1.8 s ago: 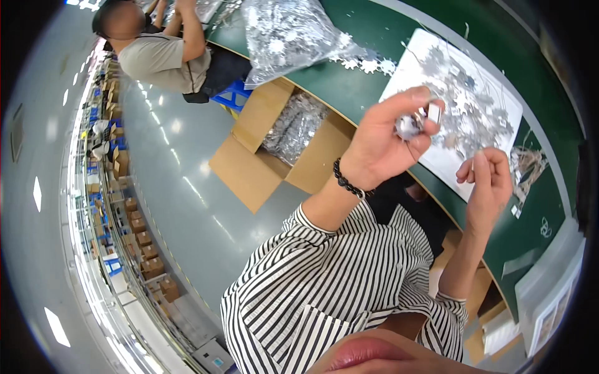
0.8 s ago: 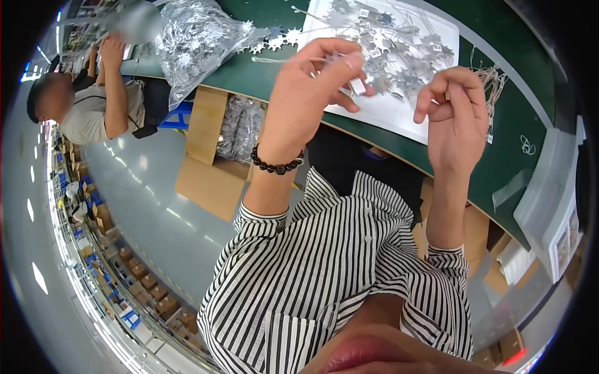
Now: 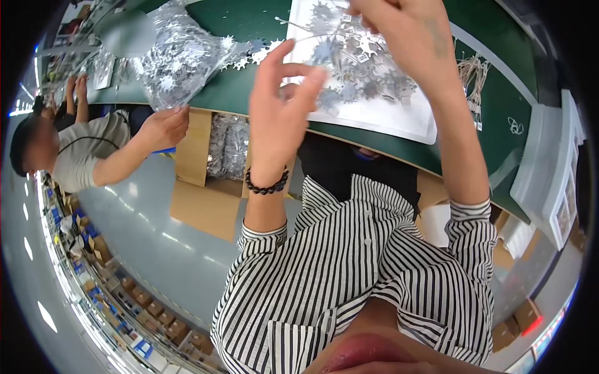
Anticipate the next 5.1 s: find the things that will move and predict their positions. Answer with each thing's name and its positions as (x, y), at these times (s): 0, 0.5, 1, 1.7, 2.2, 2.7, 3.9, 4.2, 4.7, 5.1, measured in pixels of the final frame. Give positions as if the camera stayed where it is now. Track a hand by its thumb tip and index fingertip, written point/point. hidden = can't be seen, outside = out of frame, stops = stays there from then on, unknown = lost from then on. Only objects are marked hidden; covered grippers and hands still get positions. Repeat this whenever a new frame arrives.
star-shaped metal plate: hidden (255, 130) (264, 91) (263, 94) (263, 96) (264, 98) (268, 97) (273, 100) (291, 95) (292, 98)
white ceramic piece with wires: hidden hidden (311, 103) (307, 104) (317, 107) (316, 113) (291, 108) (288, 113) (296, 102) (301, 93)
left hand: (323, 76)/(310, 59) (265, 134)/(255, 103) (263, 99)/(250, 65) (265, 110)/(254, 71) (267, 108)/(265, 76) (272, 105)/(267, 76) (258, 118)/(263, 73) (264, 124)/(271, 77) (283, 116)/(285, 79) (278, 102)/(285, 85)
right hand: (372, 9)/(365, 13) outside (332, 113)/(330, 111) (330, 117)/(325, 114) (327, 102)/(314, 103) (326, 107)/(307, 104) (299, 115)/(298, 113) (296, 118)/(295, 116) (305, 114)/(302, 109) (307, 104)/(305, 103)

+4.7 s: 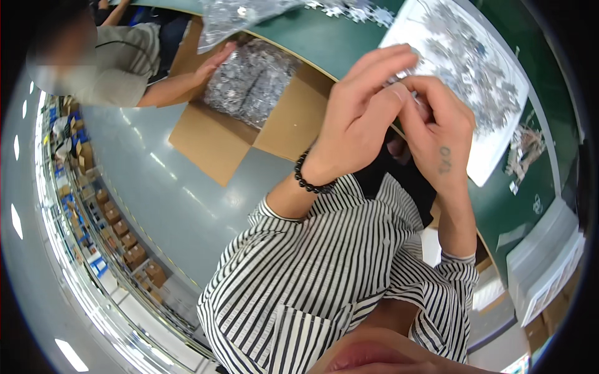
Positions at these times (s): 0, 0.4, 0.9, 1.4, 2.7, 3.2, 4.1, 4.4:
star-shaped metal plate: (402, 75) (402, 79) (414, 86) (410, 108) hidden hidden hidden hidden
white ceramic piece with wires: (405, 85) (412, 79) (422, 103) (431, 127) hidden hidden hidden hidden
star-shaped metal plate: hidden hidden hidden hidden hidden (348, 29) (427, 27) (487, 82)
left hand: (385, 91)/(401, 56) (388, 74)/(398, 61) (404, 99)/(406, 88) (393, 95)/(389, 90) (341, 20)/(333, 8) (361, 32)/(354, 18) (398, 12)/(431, 25) (471, 54)/(493, 68)
right hand: (406, 101)/(407, 96) (413, 94)/(410, 90) (419, 106)/(418, 99) (407, 128)/(411, 104) (524, 155)/(523, 150) (538, 165)/(533, 162) (554, 170)/(554, 158) (519, 124)/(515, 121)

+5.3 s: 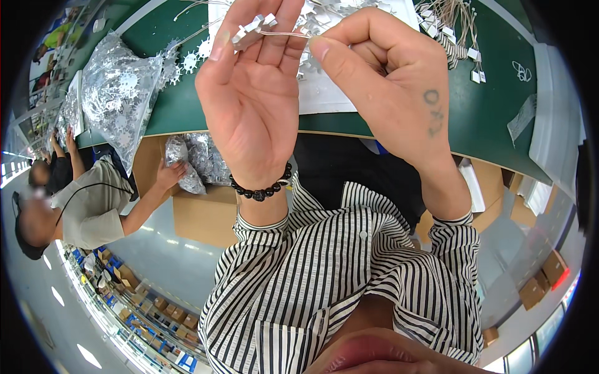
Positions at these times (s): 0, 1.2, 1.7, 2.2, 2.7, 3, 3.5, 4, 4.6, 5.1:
star-shaped metal plate: (253, 33) (241, 38) (276, 38) (275, 39) (272, 54) (299, 57) (374, 52) hidden hidden hidden
white ceramic piece with wires: (299, 36) (317, 51) (342, 49) (340, 64) (352, 92) (356, 65) hidden hidden hidden hidden
left hand: (211, 51)/(246, 4) (208, 27)/outside (239, 15)/outside (212, 29)/outside (216, 33)/outside (224, 26)/outside outside outside (179, 75)/(165, 64) (193, 80)/(182, 70)
right hand: (314, 49)/(320, 56) (345, 79)/(340, 55) (353, 63)/(353, 58) (358, 78)/(340, 67) (351, 92)/(321, 82) (368, 84)/(361, 35) (374, 77)/(376, 33) (432, 54)/(426, 35) (437, 64)/(426, 49) (441, 63)/(432, 49)

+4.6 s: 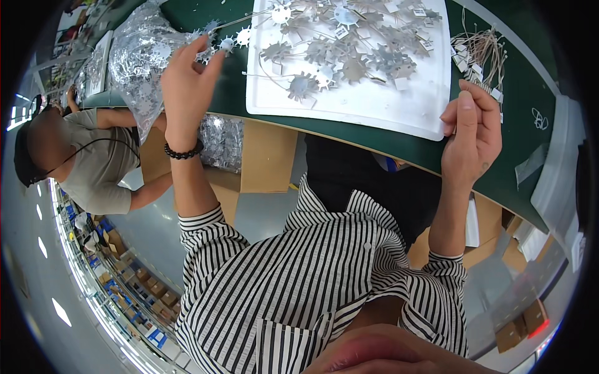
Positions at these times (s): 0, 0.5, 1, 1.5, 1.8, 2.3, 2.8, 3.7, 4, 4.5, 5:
star-shaped metal plate: (226, 44) (222, 51) (274, 61) (286, 66) (293, 68) (302, 63) (315, 77) (348, 89) (369, 93) hidden hidden
white ceramic piece with wires: hidden hidden (321, 95) (296, 81) (304, 80) (310, 82) (323, 83) (330, 81) (348, 90) hidden hidden
left hand: (216, 55)/(203, 42) (228, 63)/(218, 50) (232, 65)/(264, 50) (248, 60)/(279, 44) (270, 68)/(290, 49) (284, 64)/(301, 47) (303, 73)/(312, 56) (330, 88)/(333, 68) (345, 96)/(349, 80) outside (207, 60)/(199, 54)
right hand: (463, 98)/(456, 82) (467, 98)/(461, 83) (309, 99)/(306, 98) (310, 95)/(314, 107) (318, 92)/(318, 108) (324, 89)/(319, 105) (334, 90)/(326, 105) (333, 106)/(335, 76) (343, 114)/(352, 72) (408, 49)/(425, 15) (474, 103)/(478, 86)

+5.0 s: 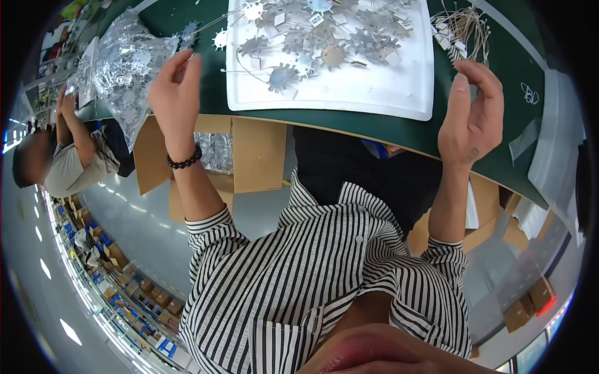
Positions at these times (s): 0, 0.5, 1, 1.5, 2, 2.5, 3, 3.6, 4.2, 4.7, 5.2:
star-shaped metal plate: hidden hidden (205, 53) (199, 51) (188, 59) (347, 31) (351, 30) (373, 56) outside (386, 40) hidden
white ceramic piece with wires: hidden hidden (492, 36) (488, 29) (483, 18) (398, 43) (370, 41) (371, 30) (372, 19) (379, 22) hidden
left hand: (187, 61)/(179, 56) (224, 46)/(212, 37) (214, 50)/(207, 43) (208, 50)/(203, 46) (190, 58)/(179, 53) (343, 41)/(321, 23) (354, 49)/(333, 28) (362, 50)/(357, 34) outside (365, 30)/(356, 18) outside
right hand: (461, 79)/(463, 62) (492, 83)/(493, 75) (487, 53)/(490, 57) (518, 50)/(509, 54) (475, 25)/(464, 30) (388, 51)/(389, 44) (367, 51)/(370, 49) (404, 54)/(393, 53) (445, 24)/(422, 26) (373, 67)/(385, 30) (394, 41)/(404, 21)

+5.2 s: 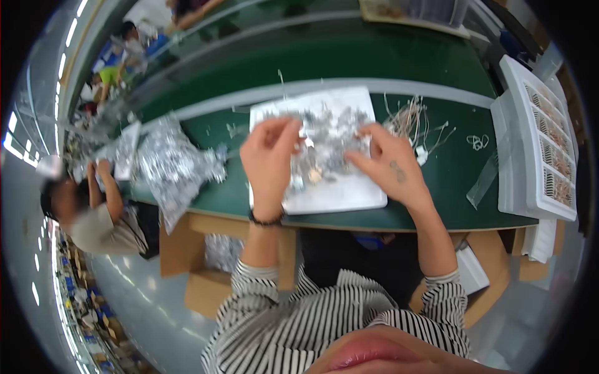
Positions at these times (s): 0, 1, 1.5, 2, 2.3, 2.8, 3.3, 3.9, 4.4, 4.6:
star-shaped metal plate: hidden (223, 146) (222, 152) (275, 168) (280, 174) (282, 175) (302, 179) (315, 175) hidden hidden
white ceramic piece with wires: hidden (388, 126) (315, 146) (317, 174) (324, 192) (323, 191) (314, 169) hidden hidden hidden
left hand: (296, 129)/(291, 125) (228, 145)/(223, 145) (217, 162)/(218, 153) (277, 179)/(266, 167) (283, 179)/(267, 170) (296, 181)/(276, 175) (293, 174)/(296, 165) (279, 156)/(275, 153) (283, 151)/(284, 142) (253, 142)/(249, 138)
right hand: (353, 159)/(360, 141) (394, 135)/(388, 132) (350, 138)/(340, 133) (291, 172)/(291, 163) (292, 176)/(295, 170) (294, 178)/(295, 173) (317, 173)/(314, 169) (338, 143)/(332, 132) (326, 176)/(326, 172) (334, 142)/(338, 143)

